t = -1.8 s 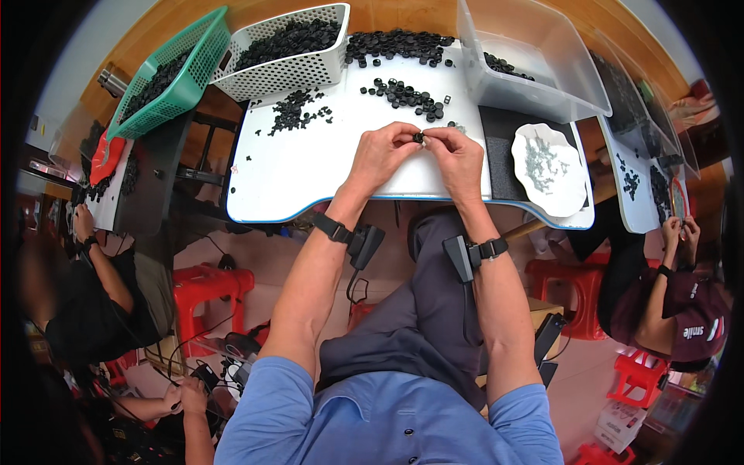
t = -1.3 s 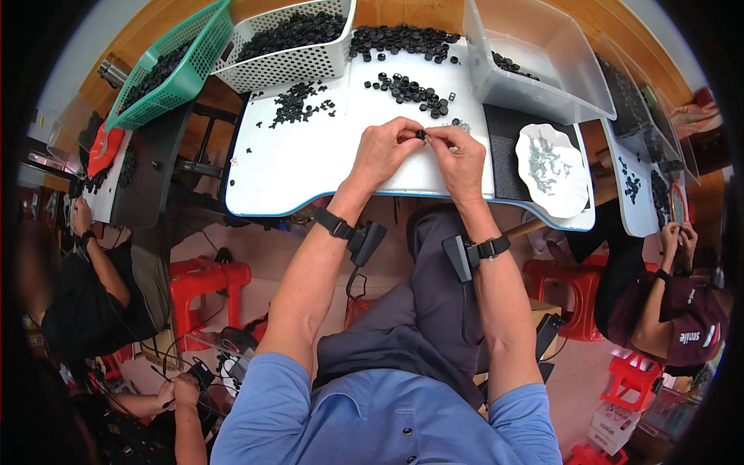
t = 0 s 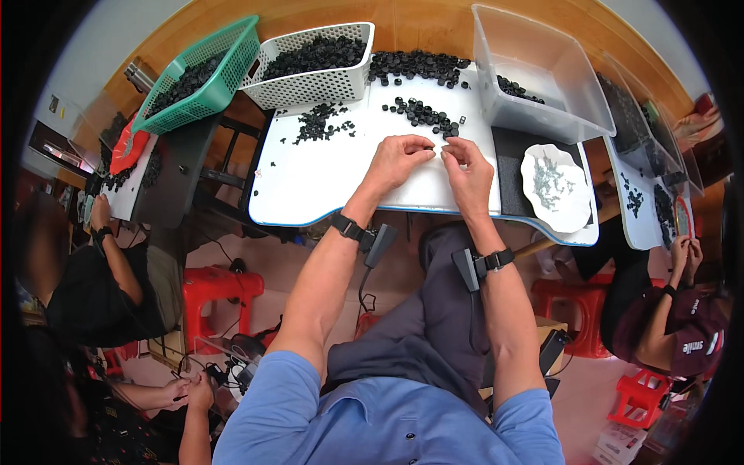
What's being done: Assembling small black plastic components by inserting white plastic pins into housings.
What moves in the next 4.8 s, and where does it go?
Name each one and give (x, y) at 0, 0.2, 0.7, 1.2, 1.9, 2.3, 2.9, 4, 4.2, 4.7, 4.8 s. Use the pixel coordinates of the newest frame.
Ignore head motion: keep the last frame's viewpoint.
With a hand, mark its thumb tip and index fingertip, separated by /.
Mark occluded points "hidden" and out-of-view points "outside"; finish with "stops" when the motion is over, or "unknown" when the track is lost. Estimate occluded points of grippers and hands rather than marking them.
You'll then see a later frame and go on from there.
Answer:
black plastic housing: hidden hidden hidden hidden (405, 148) (416, 151) (421, 156) hidden hidden hidden hidden
left hand: (431, 154)/(432, 148) (431, 152)/(431, 146) (368, 47)/(348, 30) (388, 113)/(387, 102) (409, 155)/(406, 140) (416, 157)/(413, 149) (422, 164)/(420, 155) (420, 155)/(417, 153) (421, 156)/(418, 157) stops
right hand: (446, 154)/(449, 141) (455, 149)/(456, 138) (457, 154)/(456, 144) (453, 151)/(453, 142) (467, 145)/(469, 138) (478, 157)/(477, 151) (467, 155)/(469, 154) (434, 151)/(436, 146) (431, 154)/(433, 148) stops

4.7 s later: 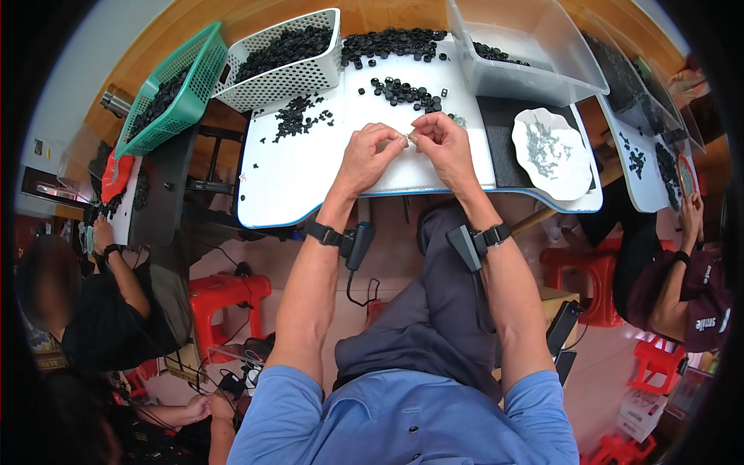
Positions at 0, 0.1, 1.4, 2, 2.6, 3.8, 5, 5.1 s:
small white pin: (409, 137) (410, 136) (420, 119) (416, 117) hidden (418, 120) hidden hidden
left hand: (404, 142)/(402, 145) (405, 141)/(402, 143) (414, 123)/(410, 120) (411, 120)/(413, 108) (410, 122)/(410, 120) (415, 119)/(414, 118) (403, 147)/(400, 133) (404, 146)/(401, 133)
right hand: (413, 137)/(413, 128) (414, 136)/(413, 127) (428, 119)/(423, 118) (421, 122)/(419, 123) (420, 122)/(418, 124) (421, 122)/(417, 122) (415, 132)/(416, 131) (415, 132)/(416, 131)

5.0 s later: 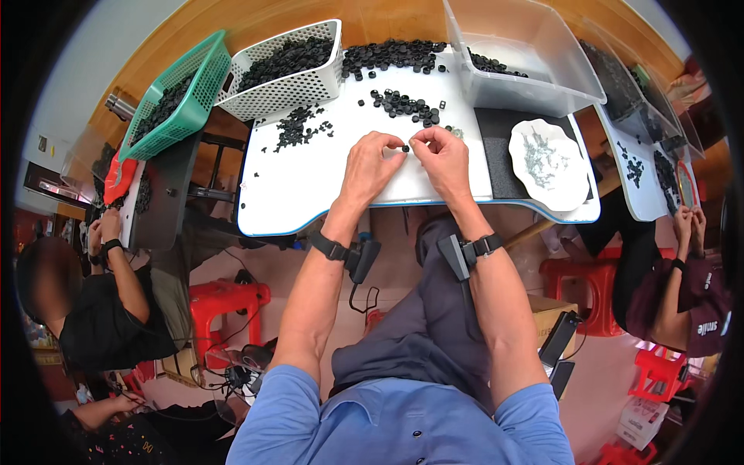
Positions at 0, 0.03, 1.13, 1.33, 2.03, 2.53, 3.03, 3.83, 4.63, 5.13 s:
black plastic housing: (405, 149) (405, 147) (404, 145) (405, 147) (406, 144) (410, 146) (426, 143) (400, 123) (413, 147) (412, 147)
left hand: (402, 157)/(399, 143) (403, 156)/(400, 144) (404, 152)/(402, 141) (406, 153)/(403, 142) (409, 150)/(404, 140) (410, 153)/(409, 140) (389, 130)/(390, 124) (398, 129)/(394, 117) (411, 155)/(409, 142) (413, 154)/(411, 142)
right hand: (413, 143)/(414, 142) (413, 143)/(415, 142) (413, 143)/(414, 142) (411, 145)/(413, 143) (437, 138)/(435, 135) (418, 145)/(415, 142) (430, 143)/(428, 137) (427, 142)/(426, 137) (422, 146)/(422, 140) (421, 148)/(421, 144)

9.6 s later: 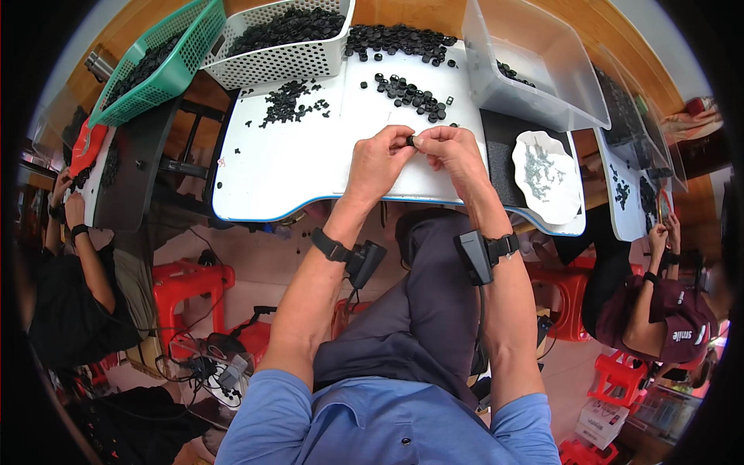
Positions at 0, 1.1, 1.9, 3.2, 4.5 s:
left hand: (415, 147)/(408, 133) (411, 143)/(408, 136) (397, 149)/(398, 135) (298, 26)/(276, 16) (405, 146)/(403, 141)
right hand: (417, 141)/(419, 144) (417, 141)/(415, 142) (424, 145)/(424, 144) (430, 151)/(429, 150) (420, 141)/(419, 139)

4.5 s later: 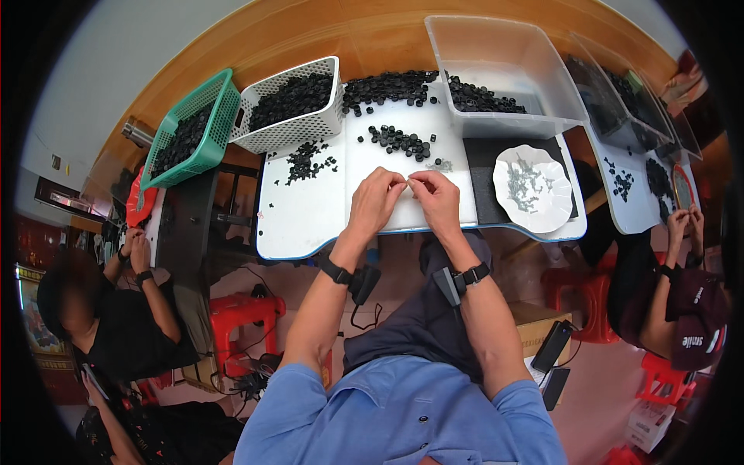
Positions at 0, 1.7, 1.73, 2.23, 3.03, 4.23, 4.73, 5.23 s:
black plastic housing: hidden hidden hidden hidden hidden (386, 150) (386, 160) (403, 183)
left hand: (401, 185)/(400, 181) (404, 189)/(403, 179) (403, 190)/(403, 179) (406, 191)/(405, 180) (407, 189)/(404, 179) (393, 156)/(388, 147) (386, 167)/(384, 158) (401, 191)/(402, 179)

